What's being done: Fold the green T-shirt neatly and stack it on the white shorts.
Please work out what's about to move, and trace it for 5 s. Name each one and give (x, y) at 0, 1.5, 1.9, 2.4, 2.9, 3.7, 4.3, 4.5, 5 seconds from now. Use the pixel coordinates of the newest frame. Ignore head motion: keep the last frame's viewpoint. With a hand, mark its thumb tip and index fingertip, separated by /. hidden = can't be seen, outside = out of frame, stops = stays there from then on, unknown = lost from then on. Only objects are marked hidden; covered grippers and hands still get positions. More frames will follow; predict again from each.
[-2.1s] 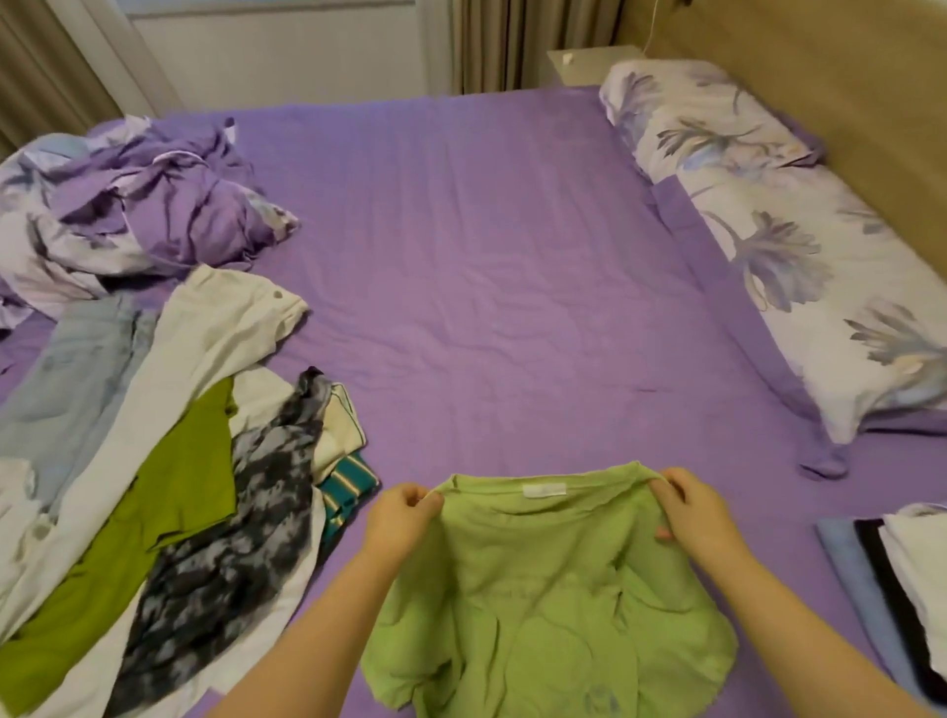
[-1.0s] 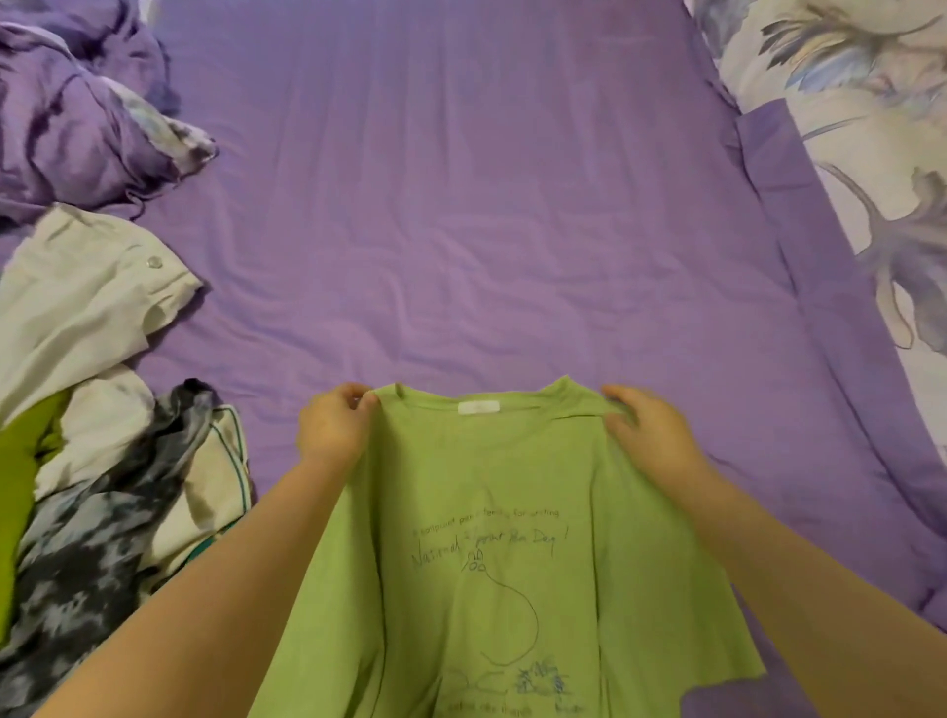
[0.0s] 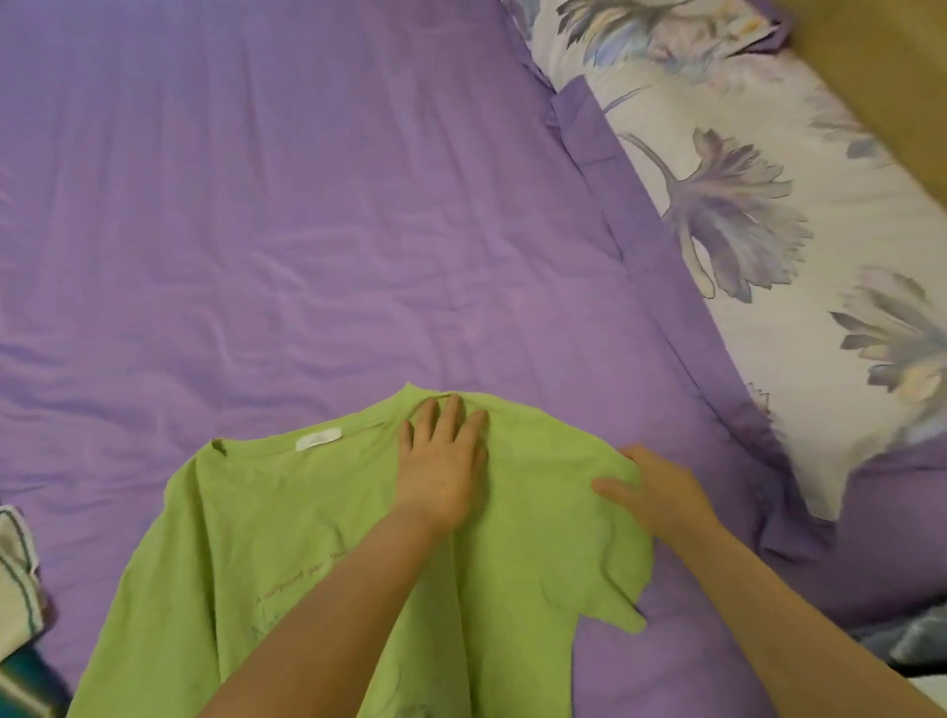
light green T-shirt: (414, 637) (374, 674) (386, 610) (386, 610) (386, 610) (386, 610) (386, 610) (386, 610) (419, 652)
pile of mixed clothes: (18, 622) (18, 622) (18, 622) outside outside outside outside outside outside
left hand: (479, 442)/(477, 403) (230, 668)/(240, 610) outside outside outside unknown
right hand: (594, 480)/(615, 466) (332, 686)/(325, 613) outside/(24, 676) outside outside unknown

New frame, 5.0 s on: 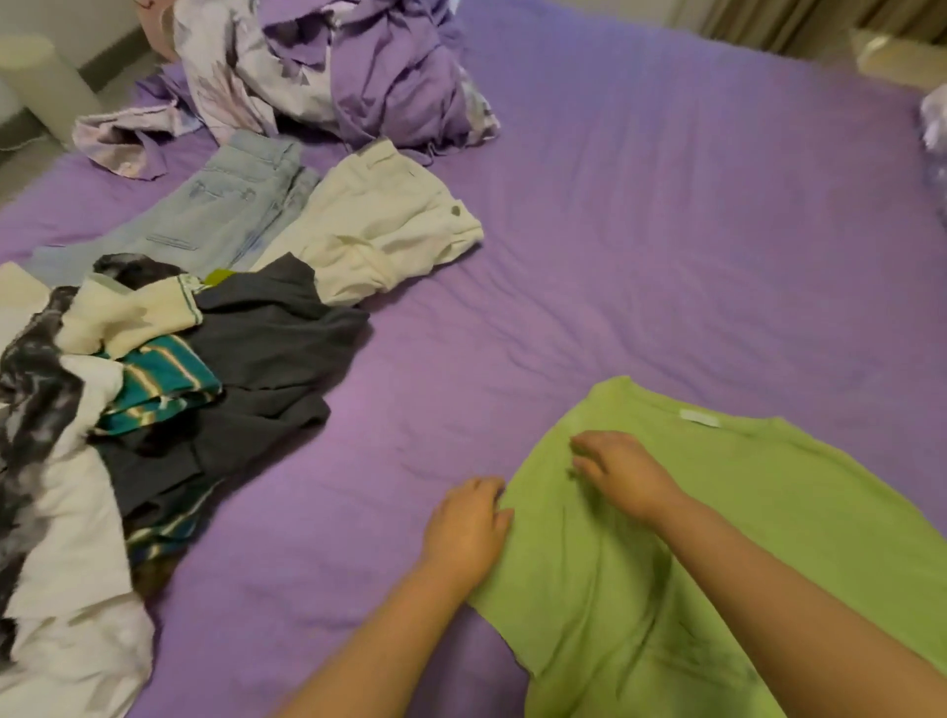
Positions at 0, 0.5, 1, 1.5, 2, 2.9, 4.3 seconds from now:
light green T-shirt: (695, 622) (658, 592) (617, 548) (637, 571) (661, 587) (663, 610) (653, 631)
left hand: (510, 507)/(503, 481) (482, 459)/(475, 461) (428, 409)/(410, 405) (479, 466)/(485, 441) (430, 476)/(420, 485) outside outside
right hand: (575, 462)/(573, 451) (561, 415)/(558, 406) (542, 369)/(539, 364) (542, 416)/(563, 375) (489, 540)/(505, 486) outside/(553, 665) outside

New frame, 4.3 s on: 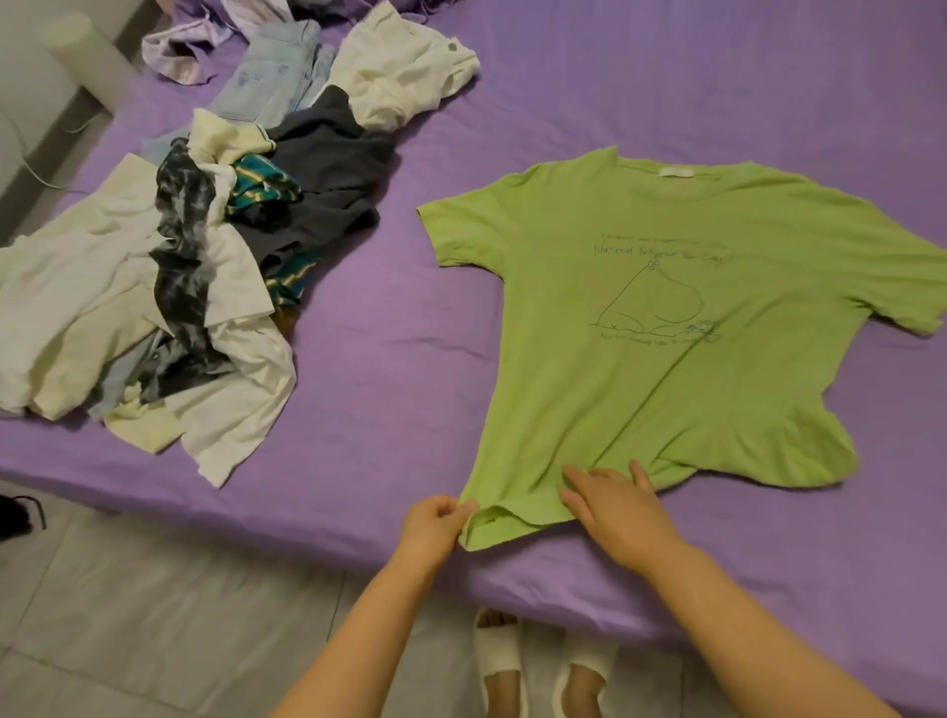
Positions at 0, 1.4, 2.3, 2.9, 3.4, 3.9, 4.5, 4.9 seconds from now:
light green T-shirt: (651, 333) (641, 360) (637, 364) (638, 368) (662, 363) (673, 368) stops
left hand: (473, 503)/(470, 520) (773, 500)/(752, 476) (798, 538)/(796, 521) (738, 551)/(740, 531) (620, 520)/(614, 508) (543, 511)/(531, 506) (520, 503)/(511, 507) (552, 516)/(558, 494)
right hand: (563, 486)/(561, 462) (853, 560)/(860, 554) (875, 531)/(895, 500) (815, 543)/(808, 484) (663, 548)/(653, 502) (630, 549)/(626, 492) (637, 571)/(609, 517) (634, 571)/(621, 563)

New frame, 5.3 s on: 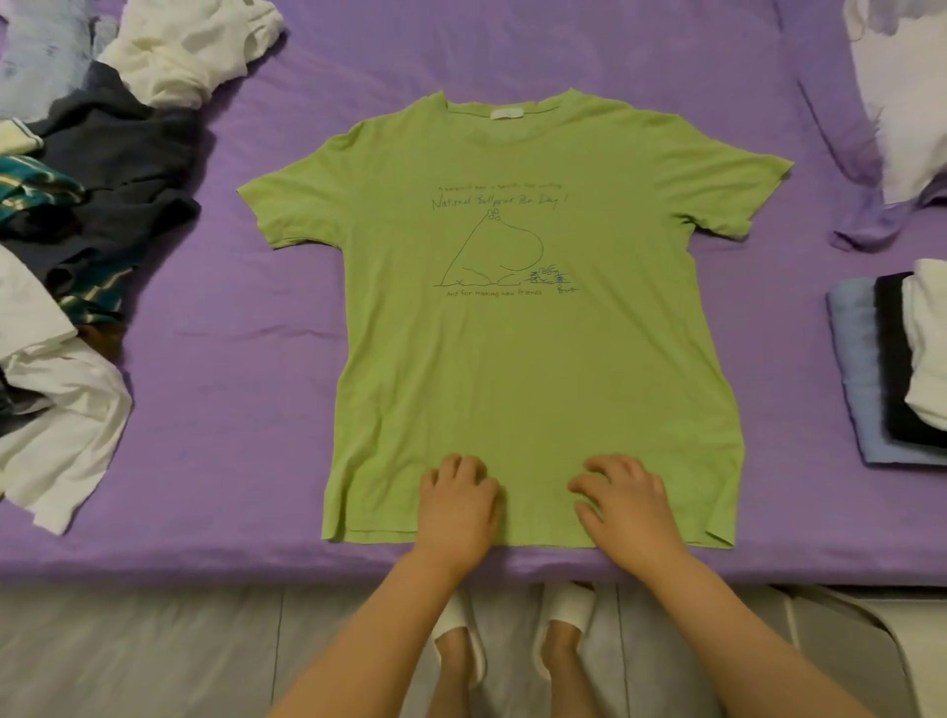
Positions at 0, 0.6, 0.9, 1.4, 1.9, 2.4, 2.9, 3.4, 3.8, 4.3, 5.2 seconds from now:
light green T-shirt: (521, 311) (511, 318) (519, 314) (519, 314) (519, 314) (505, 268) (493, 243) (506, 243) (511, 240) (505, 246) (497, 245)
left hand: (499, 497)/(493, 488) (546, 509)/(544, 475) (570, 490)/(553, 483) (461, 398)/(461, 404) (289, 260)/(288, 263) (292, 203)/(284, 209) (291, 156)/(286, 137) (351, 193)/(367, 179) (377, 210)/(362, 172) (365, 253)/(355, 232) (394, 197)/(397, 179)
right hand: (573, 499)/(566, 484) (689, 501)/(672, 472) (703, 478)/(687, 470) (521, 374)/(520, 370) (369, 259)/(379, 253) (358, 237)/(360, 171) (362, 193)/(379, 151) (400, 189)/(399, 139) (409, 182)/(420, 171) (404, 198)/(421, 172) (415, 173)/(423, 150)

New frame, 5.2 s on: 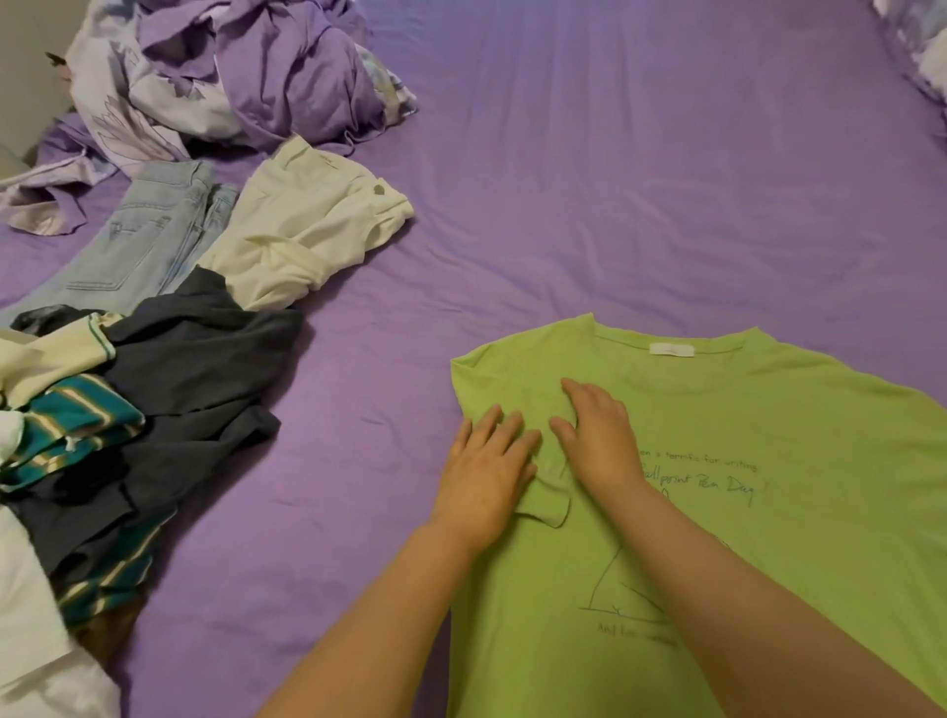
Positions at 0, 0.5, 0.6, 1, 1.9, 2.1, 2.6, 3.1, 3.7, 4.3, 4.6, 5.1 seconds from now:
light green T-shirt: (681, 563) (671, 541) (670, 543) (699, 576) (716, 553) (730, 546) (678, 552) (677, 627) (677, 627) (677, 627) (677, 627) (701, 654)
left hand: (532, 459)/(533, 424) (550, 483)/(517, 409) (554, 477)/(518, 407) (665, 494)/(661, 441) (945, 467)/outside (872, 395)/(886, 439) (841, 485)/(831, 404) (802, 541)/(778, 482) outside outside outside outside
right hand: (556, 417)/(564, 383) (611, 379)/(601, 370) (606, 400)/(598, 377) (798, 521)/(779, 471) outside (917, 497)/outside (918, 565)/(887, 490) (896, 610)/(838, 527) outside outside outside outside

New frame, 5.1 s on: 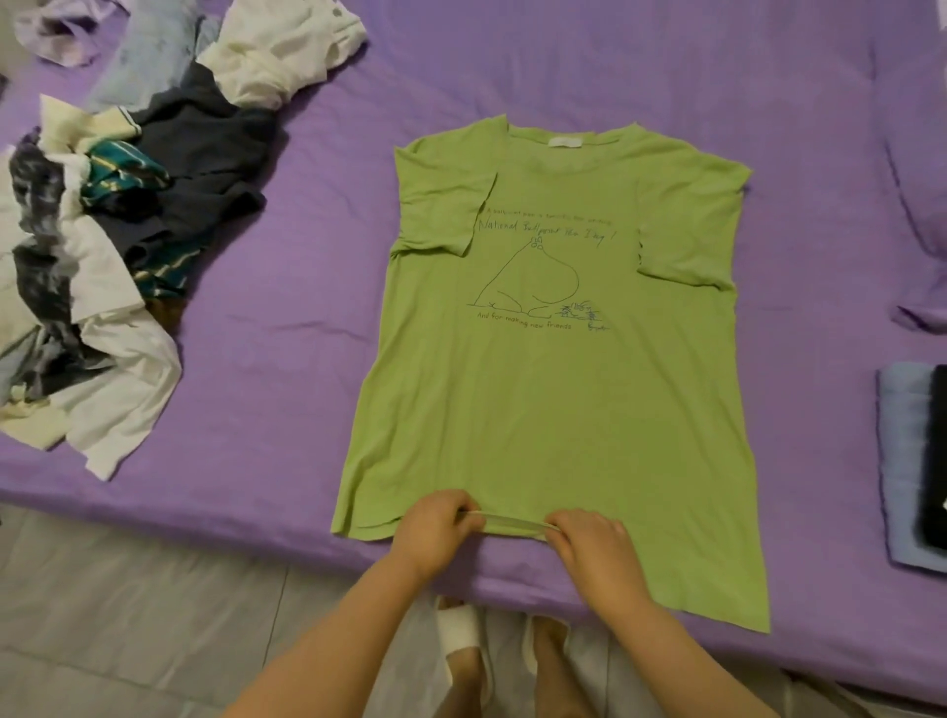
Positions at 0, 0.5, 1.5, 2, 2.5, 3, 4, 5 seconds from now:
light green T-shirt: (559, 355) (558, 323) (557, 289) (560, 283) (532, 273) (532, 274) (588, 263) (562, 245)
left hand: (483, 512)/(476, 513) (488, 343)/(476, 354) (501, 117)/(493, 132) (520, 137)/(519, 123) (619, 162)/(628, 173) (648, 122)/(666, 153) (453, 176)/(464, 168) (412, 242)/(411, 245)
right hand: (542, 526)/(543, 519) (587, 363)/(602, 373) (643, 132)/(642, 138) (618, 157)/(627, 138) (635, 247)/(652, 214) (745, 154)/(756, 126) (466, 206)/(459, 178) (417, 172)/(427, 166)

